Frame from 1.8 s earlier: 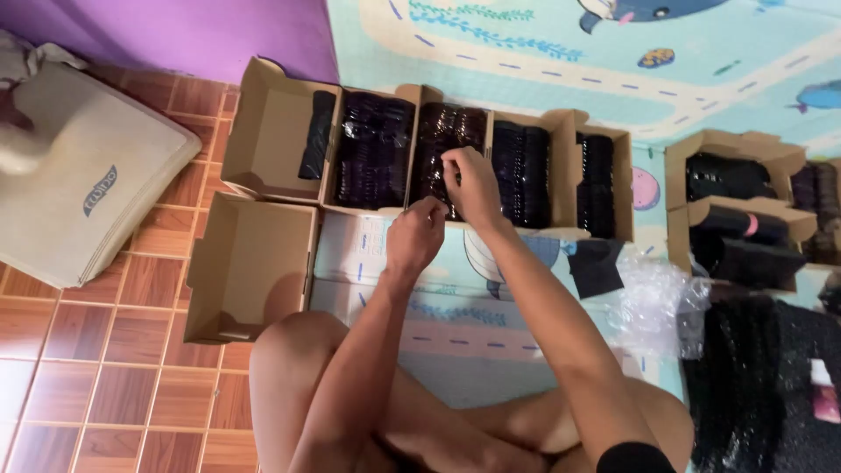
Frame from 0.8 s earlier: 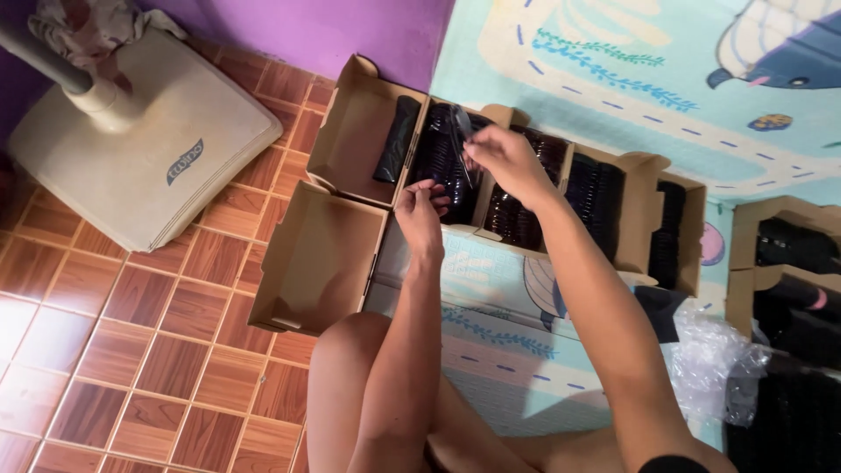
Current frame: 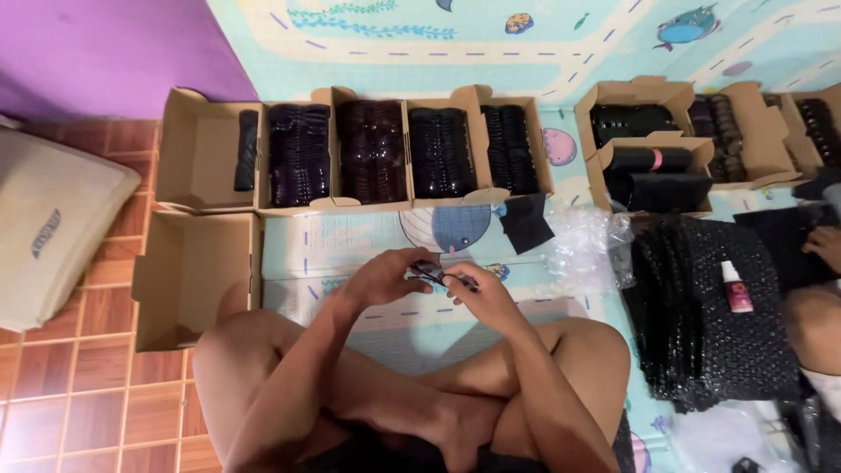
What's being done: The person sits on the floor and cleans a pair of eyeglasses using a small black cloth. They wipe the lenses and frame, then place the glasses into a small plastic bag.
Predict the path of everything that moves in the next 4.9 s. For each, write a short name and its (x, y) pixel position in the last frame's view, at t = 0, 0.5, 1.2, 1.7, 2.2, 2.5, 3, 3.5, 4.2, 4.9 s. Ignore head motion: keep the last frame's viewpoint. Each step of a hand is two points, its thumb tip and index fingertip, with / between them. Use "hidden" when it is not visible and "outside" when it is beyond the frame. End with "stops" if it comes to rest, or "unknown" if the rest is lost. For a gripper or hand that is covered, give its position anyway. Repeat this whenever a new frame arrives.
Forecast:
dark-framed tinted eyeglasses: (435, 277) (427, 249) (429, 259) (432, 252) (424, 248) (425, 247) (416, 248) (430, 259) (428, 250) (440, 244)
left hand: (432, 289)/(436, 265) (409, 251)/(401, 238) (421, 262)/(422, 252) (424, 255)/(425, 242) (416, 245)/(421, 235) (417, 245)/(421, 234) (416, 244)/(415, 228) (424, 255)/(431, 255) (377, 230)/(381, 228) (421, 261)/(414, 212)
right hand: (448, 281)/(443, 277) (448, 270)/(457, 241) (451, 265)/(459, 252) (458, 256)/(462, 248) (447, 264)/(455, 255) (445, 264)/(452, 251) (423, 282)/(437, 244) (444, 260)/(434, 253) (460, 249)/(449, 243) (467, 246)/(458, 241)

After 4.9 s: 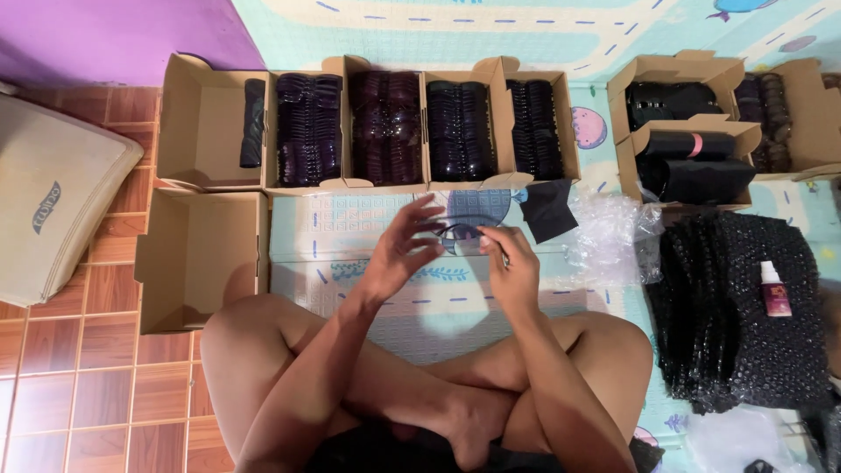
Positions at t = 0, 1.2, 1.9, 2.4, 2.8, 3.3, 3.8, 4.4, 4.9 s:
dark-framed tinted eyeglasses: (460, 234) (451, 272) (466, 311) (446, 308) (439, 304) (432, 325) (437, 334) (424, 300) (437, 264)
left hand: (440, 253)/(434, 198) (447, 282)/(434, 270) (438, 284)/(453, 276) (453, 301)/(455, 283) (445, 303)/(452, 273) (429, 331)/(444, 294) (428, 334)/(452, 316) (418, 296)/(415, 290) (417, 288)/(427, 253)
right hand: (490, 237)/(480, 231) (502, 267)/(496, 264) (507, 273)/(506, 265) (492, 277)/(484, 270) (492, 283)/(490, 258) (534, 302)/(521, 307) (556, 311)/(531, 308) (497, 281)/(471, 271) (445, 321)/(440, 309)

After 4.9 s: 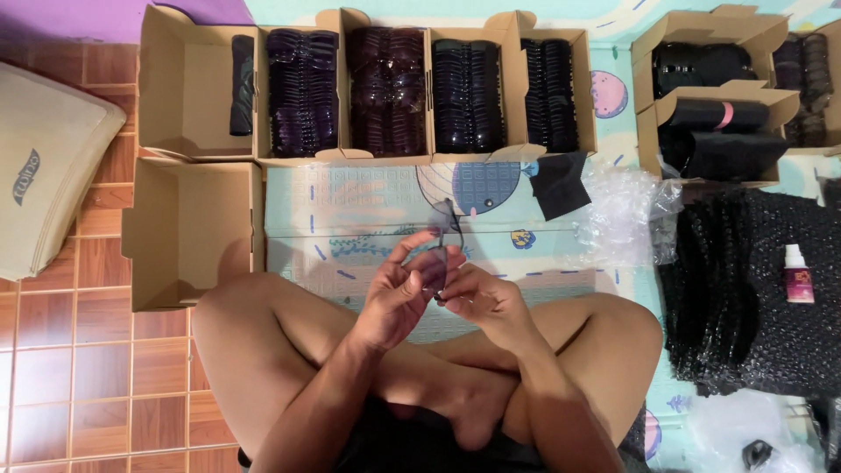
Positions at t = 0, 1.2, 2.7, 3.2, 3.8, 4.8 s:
dark-framed tinted eyeglasses: (442, 246) (418, 244) (426, 266) (430, 246) (436, 251) (446, 256)
left hand: (419, 272)/(431, 233) (431, 268)/(409, 235) (439, 278)/(422, 254) (429, 262)/(393, 211) (411, 259)/(404, 241) (448, 272)/(454, 270)
right hand: (448, 306)/(444, 292) (457, 267)/(450, 256) (460, 267)/(464, 249) (478, 255)/(480, 245) (501, 253)/(488, 240) (464, 275)/(462, 271)

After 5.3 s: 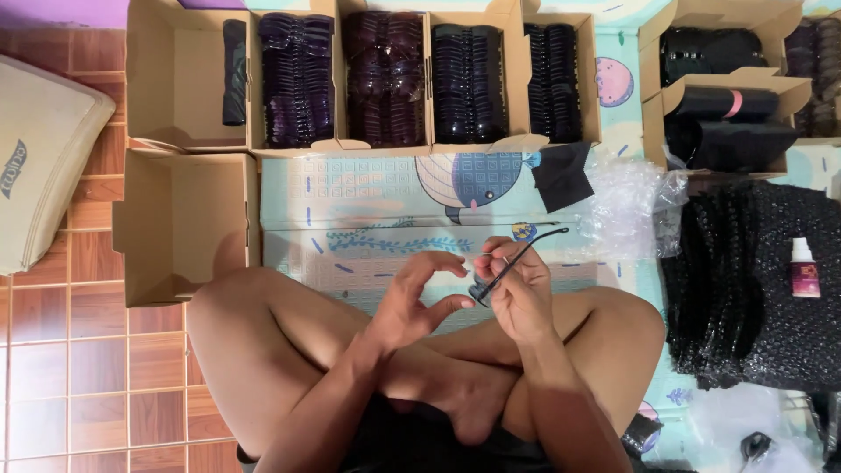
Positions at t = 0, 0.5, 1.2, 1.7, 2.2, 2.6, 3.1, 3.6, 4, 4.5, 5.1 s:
dark-framed tinted eyeglasses: (485, 279) (469, 278) (433, 291) (464, 342) (444, 288) (432, 294) (460, 314) (411, 280) (416, 295) (424, 283) (413, 246)
left hand: (473, 301)/(464, 272) (479, 295)/(468, 258) (433, 294)/(422, 233) (464, 337)/(478, 275) (448, 290)/(422, 247) (449, 301)/(405, 278) (472, 314)/(476, 309) (427, 282)/(417, 274) (427, 312)/(418, 301) (436, 302)/(430, 295) (412, 253)/(411, 245)
right hand: (495, 260)/(498, 256) (512, 259)/(503, 255) (641, 255)/(608, 206) (496, 266)/(477, 264) (511, 243)/(491, 234) (505, 273)/(497, 260) (497, 251)/(485, 243) (481, 265)/(474, 259) (485, 281)/(473, 286) (485, 262)/(468, 279) (477, 254)/(465, 245)

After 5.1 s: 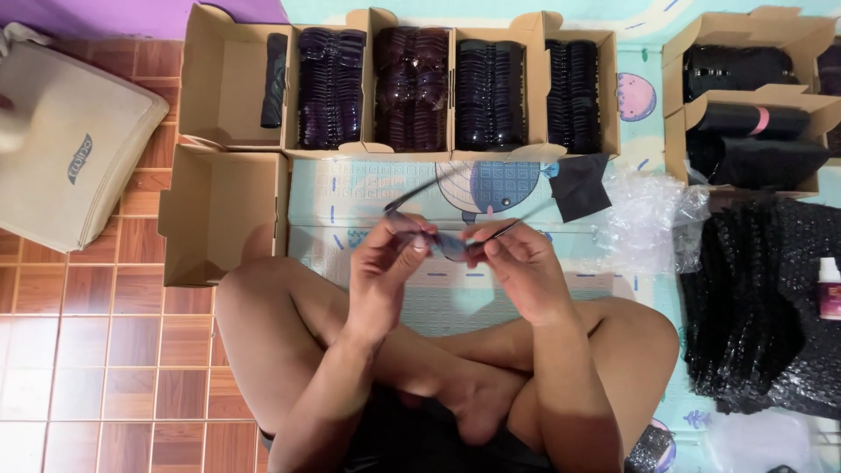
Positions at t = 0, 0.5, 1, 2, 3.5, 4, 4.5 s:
dark-framed tinted eyeglasses: (427, 236) (433, 250) (428, 226) (429, 214) (478, 275) (487, 266) (490, 254)
small pink spray bottle with white cap: (830, 290) (830, 290) (830, 290) (830, 290) (830, 290) outside outside
left hand: (425, 240)/(425, 233) (403, 246)/(410, 205) (424, 237)/(433, 230) (439, 231)/(443, 209) (482, 281)/(488, 295) (478, 269)/(484, 278) (485, 254)/(497, 262)
right hand: (488, 248)/(477, 240) (480, 226)/(469, 221) (475, 224)/(464, 229) (462, 232)/(453, 222) (487, 244)/(483, 233) outside outside

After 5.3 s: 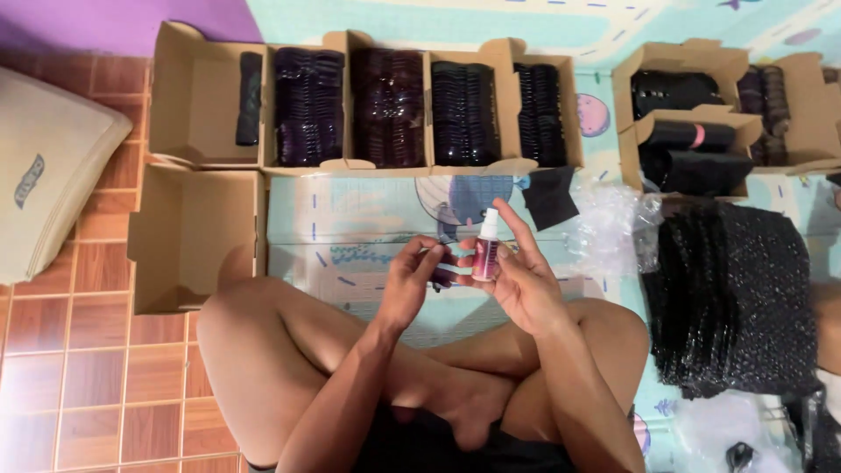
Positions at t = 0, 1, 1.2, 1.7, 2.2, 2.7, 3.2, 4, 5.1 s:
dark-framed tinted eyeglasses: (443, 250) (449, 249) (451, 249) (417, 233) (425, 237) (429, 238) (430, 239) (450, 250) (438, 245)
small pink spray bottle with white cap: (486, 248) (482, 255) (484, 255) (476, 265) (461, 272) (462, 268) (471, 266) (480, 272) (464, 271)
left hand: (438, 247)/(446, 250) (447, 252)/(447, 262) (450, 254)/(451, 262) (415, 235)/(422, 233) (424, 236)/(428, 237) (428, 237)/(431, 237) (428, 237)/(434, 239) (443, 247)/(448, 247) (430, 242)/(439, 242)
right hand: (500, 251)/(499, 203) (474, 242)/(468, 234) (476, 240)/(471, 234) (471, 252)/(459, 242) (455, 262)/(443, 255) (458, 253)/(444, 245) (464, 252)/(453, 241) (478, 251)/(468, 241) (460, 254)/(451, 250)

